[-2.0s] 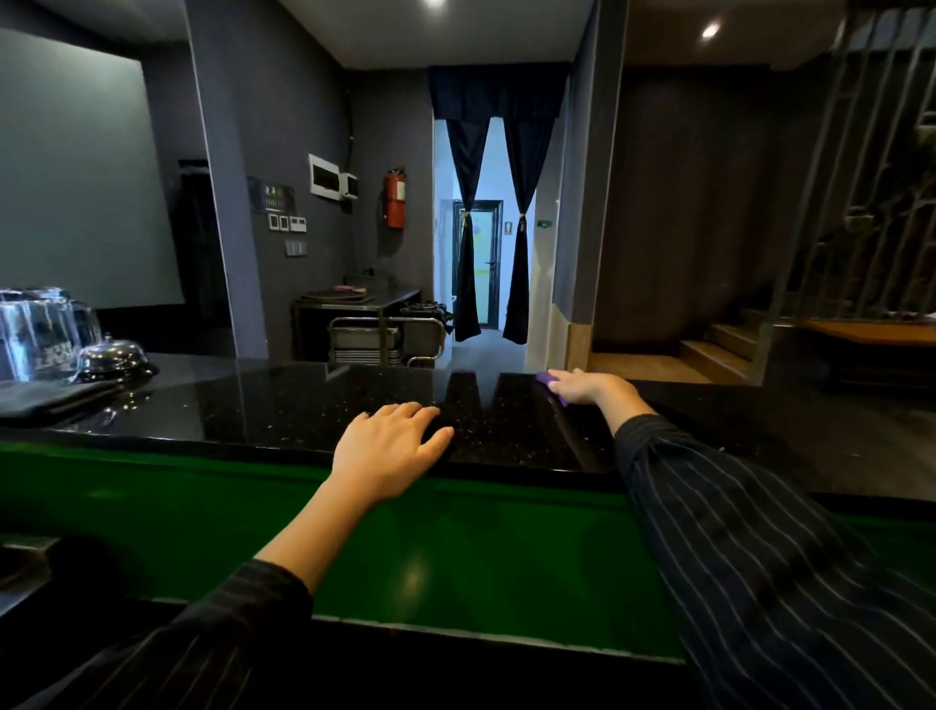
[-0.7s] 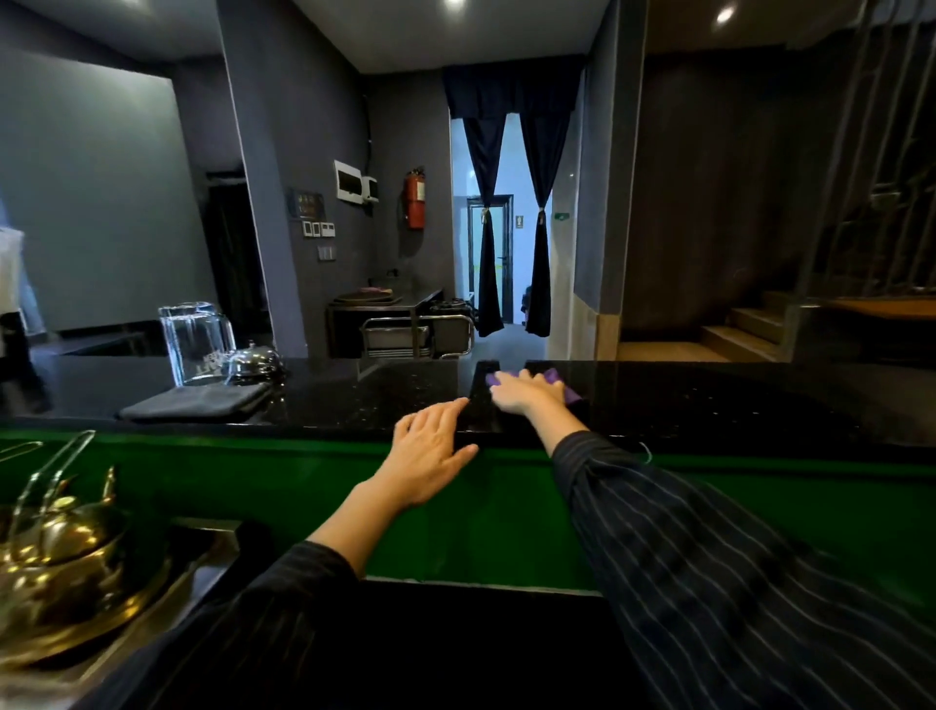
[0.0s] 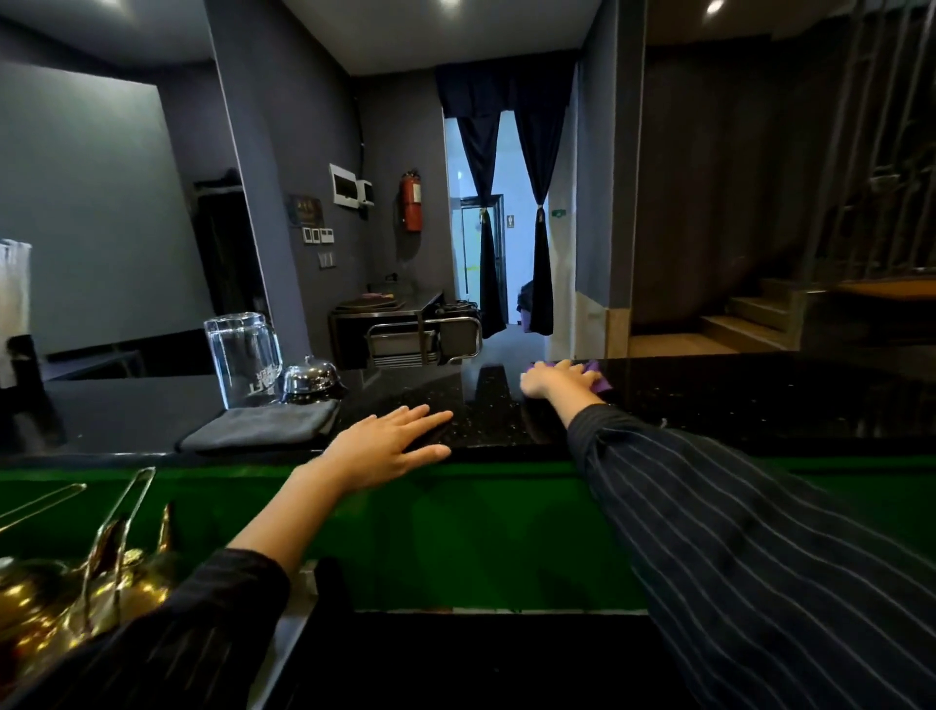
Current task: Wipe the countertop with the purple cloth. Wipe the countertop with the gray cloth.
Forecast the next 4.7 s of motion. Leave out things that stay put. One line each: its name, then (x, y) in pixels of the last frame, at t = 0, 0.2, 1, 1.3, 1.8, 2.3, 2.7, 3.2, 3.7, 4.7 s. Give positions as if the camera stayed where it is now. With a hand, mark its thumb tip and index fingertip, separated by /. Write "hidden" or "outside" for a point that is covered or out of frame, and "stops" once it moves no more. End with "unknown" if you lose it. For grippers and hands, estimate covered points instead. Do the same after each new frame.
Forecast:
purple cloth: (576, 379) (471, 365) (416, 375) (435, 391) (460, 400) (604, 403) (623, 412) (804, 437) (501, 543) outside
left hand: (448, 450)/(454, 409) (443, 451)/(451, 406) (444, 451)/(425, 382) (450, 447)/(405, 371) (445, 460)/(410, 390) (450, 454)/(433, 413) (595, 449)/(556, 414) (608, 442)/(567, 416) (511, 526)/(550, 541) outside
right hand: (525, 376)/(545, 366) (451, 374)/(476, 383) (401, 392)/(413, 370) (411, 419)/(405, 404) (421, 416)/(417, 399) (558, 409)/(567, 397) (590, 415)/(571, 398) (757, 408)/(745, 420) (499, 577)/(505, 495) outside

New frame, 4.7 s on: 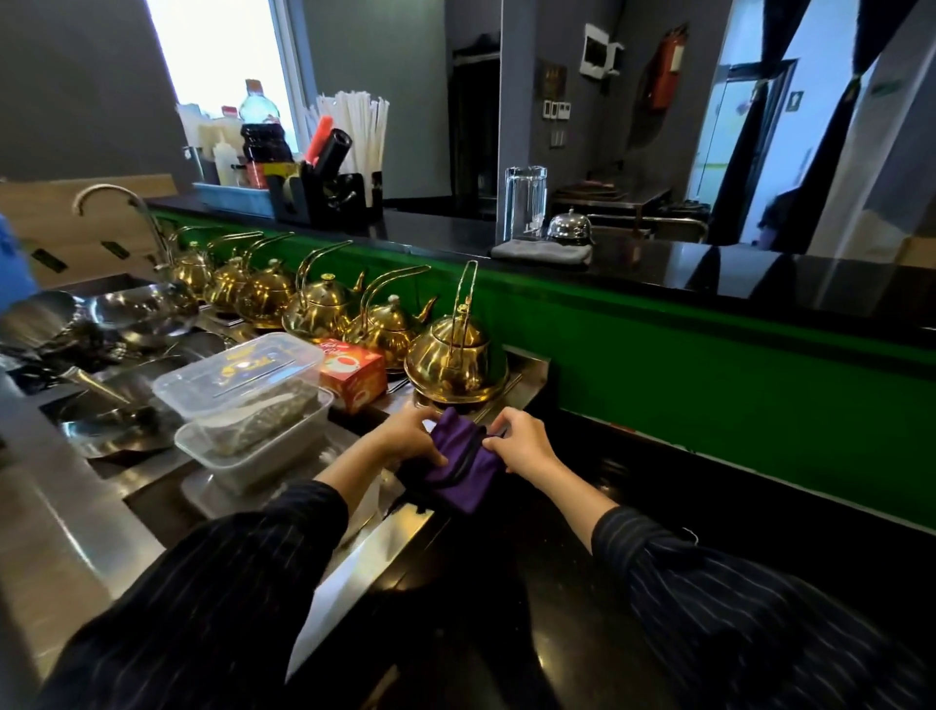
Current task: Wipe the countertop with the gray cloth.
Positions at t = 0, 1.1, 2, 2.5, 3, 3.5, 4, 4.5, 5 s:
gray cloth: (543, 253) (551, 257) outside outside outside outside outside outside outside
left hand: (445, 464)/(446, 423) (532, 281)/(545, 238) outside outside outside outside outside outside outside
right hand: (483, 441)/(491, 435) (557, 277)/(564, 247) outside outside outside outside outside outside outside

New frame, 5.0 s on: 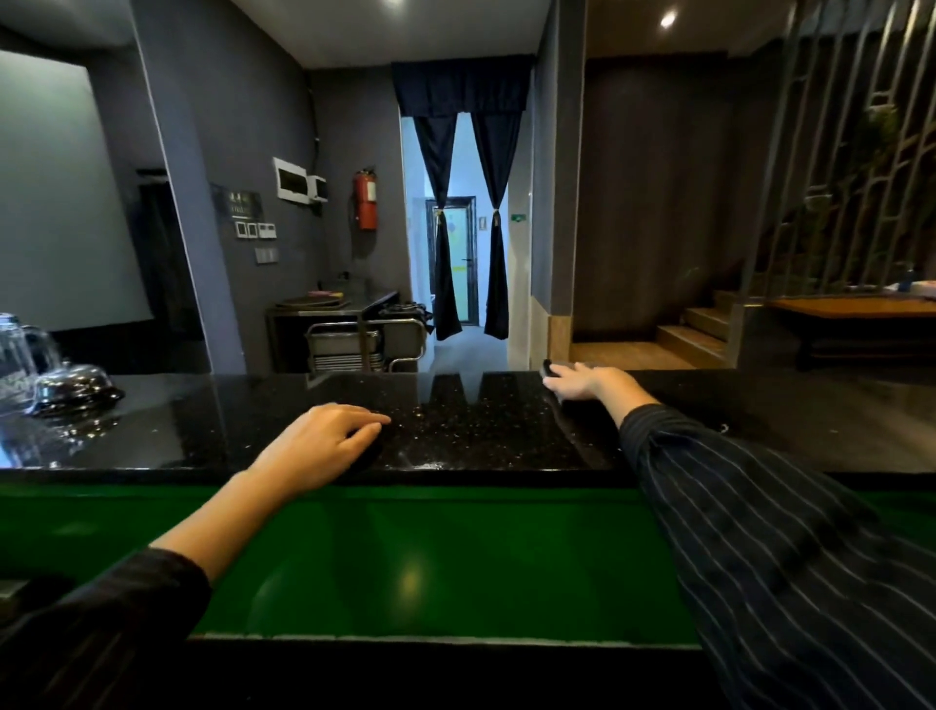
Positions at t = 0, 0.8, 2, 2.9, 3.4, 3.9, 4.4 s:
gray cloth: (565, 376) (546, 383) (353, 437) (301, 414) (340, 378) (297, 394) (222, 387)
left hand: (381, 429)/(389, 422) (361, 421)/(379, 419) (295, 478)/(289, 423) (104, 482)/(172, 430) (112, 477)/(168, 424) (46, 473)/(90, 417) (12, 482)/(77, 431)
right hand: (544, 379)/(555, 368) (522, 383)/(529, 374) (289, 443)/(305, 417) (274, 416)/(290, 397) (303, 386)/(342, 372) (263, 401)/(287, 386) (178, 390)/(221, 377)

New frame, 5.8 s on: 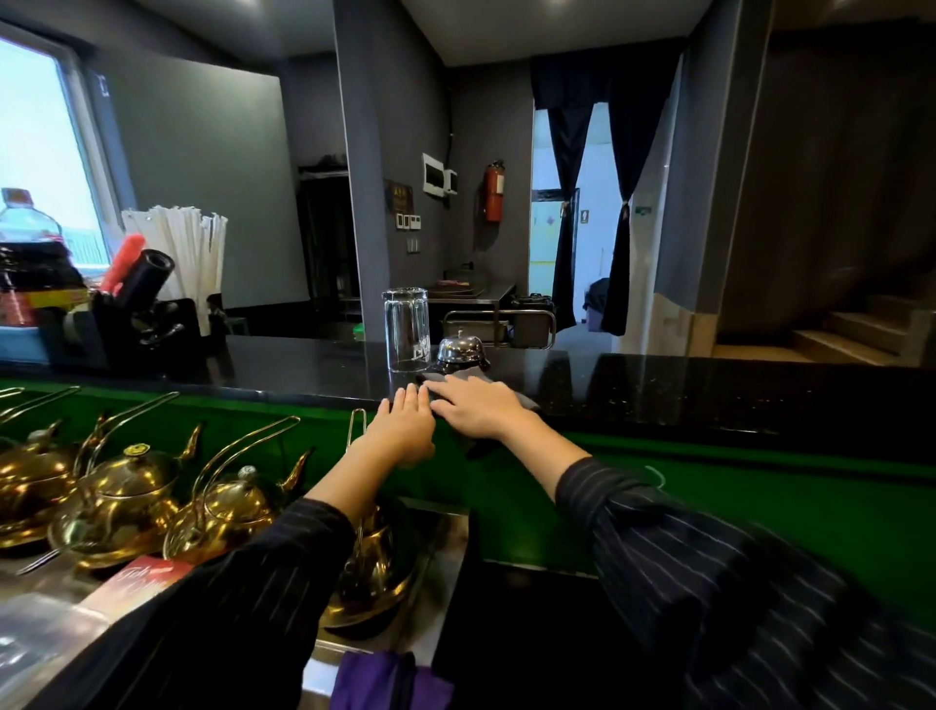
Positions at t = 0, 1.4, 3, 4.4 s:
gray cloth: (480, 395) (865, 428) (909, 390) outside
left hand: (426, 443)/(422, 382) (703, 408)/(697, 408) outside outside
right hand: (434, 400)/(424, 382) (830, 400)/(824, 387) outside outside

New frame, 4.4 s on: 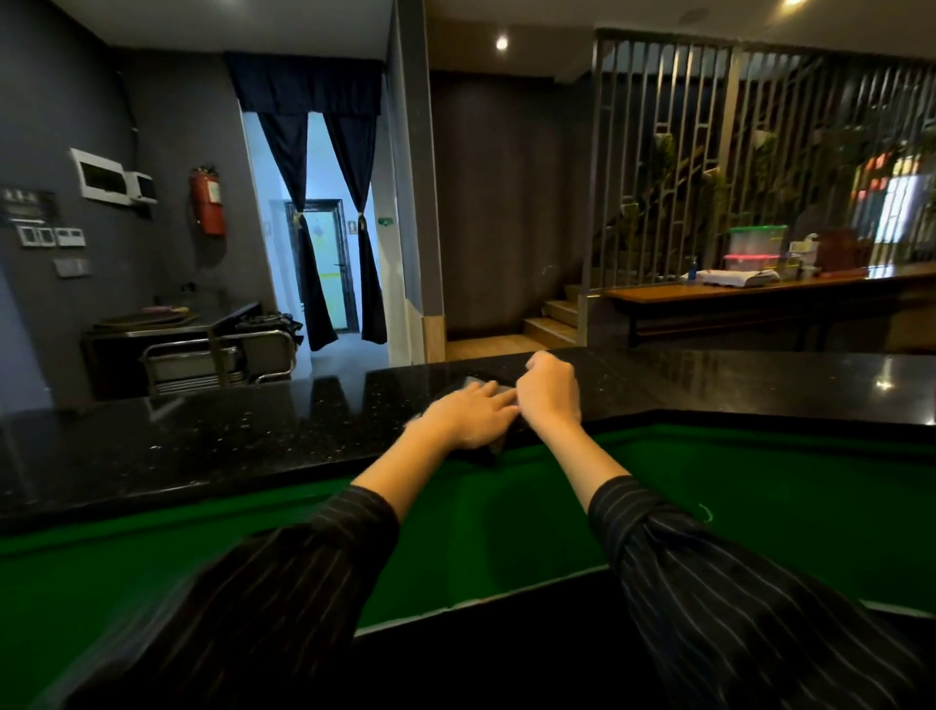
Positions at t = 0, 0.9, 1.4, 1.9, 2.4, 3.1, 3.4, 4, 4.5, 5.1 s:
gray cloth: (468, 420) (220, 414) (320, 403) (110, 426) (259, 409) (113, 440) (177, 412) (28, 451) outside (33, 464)
left hand: (508, 405)/(514, 387) (240, 408)/(250, 392) (330, 407)/(346, 395) (174, 412)/(168, 401) (285, 407)/(308, 398) (168, 430)/(198, 412) (202, 415)/(227, 401) (89, 439)/(121, 422) outside (95, 457)/(117, 430)
right hand: (540, 373)/(535, 365) (329, 422)/(337, 378) (301, 427)/(304, 405) (303, 411)/(298, 421) (304, 421)/(318, 437) (191, 431)/(208, 436) (190, 431)/(206, 437) (190, 432)/(196, 446) (190, 439)/(198, 438) (49, 426)/(78, 429)

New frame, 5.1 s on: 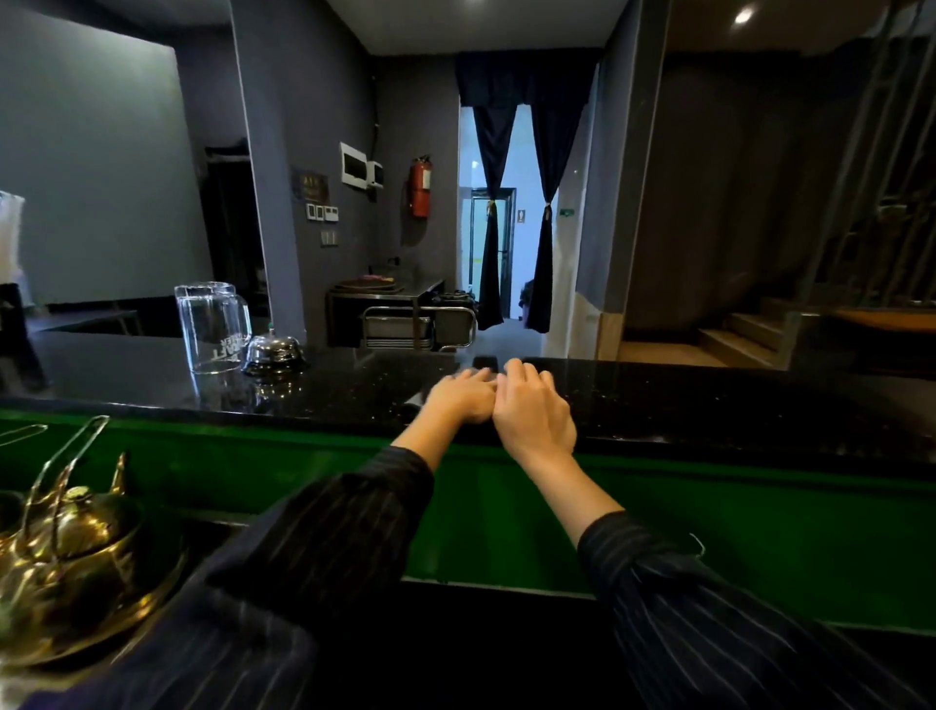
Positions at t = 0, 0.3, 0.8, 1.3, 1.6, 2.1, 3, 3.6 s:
gray cloth: (450, 394) (486, 417) (602, 405) (642, 448) (659, 434) (716, 425) (631, 441) (325, 415)
left hand: (497, 398)/(496, 379) (543, 415)/(553, 401) (664, 412)/(656, 393) (652, 486)/(670, 427) (586, 461)/(614, 424) (588, 474)/(568, 398) (523, 475)/(530, 439) (294, 377)/(299, 379)
right hand: (510, 371)/(511, 376) (611, 389)/(599, 393) (681, 415)/(672, 390) (693, 468)/(656, 418) (726, 448)/(716, 441) (675, 410)/(668, 423) (646, 438)/(603, 421) (366, 464)/(360, 442)

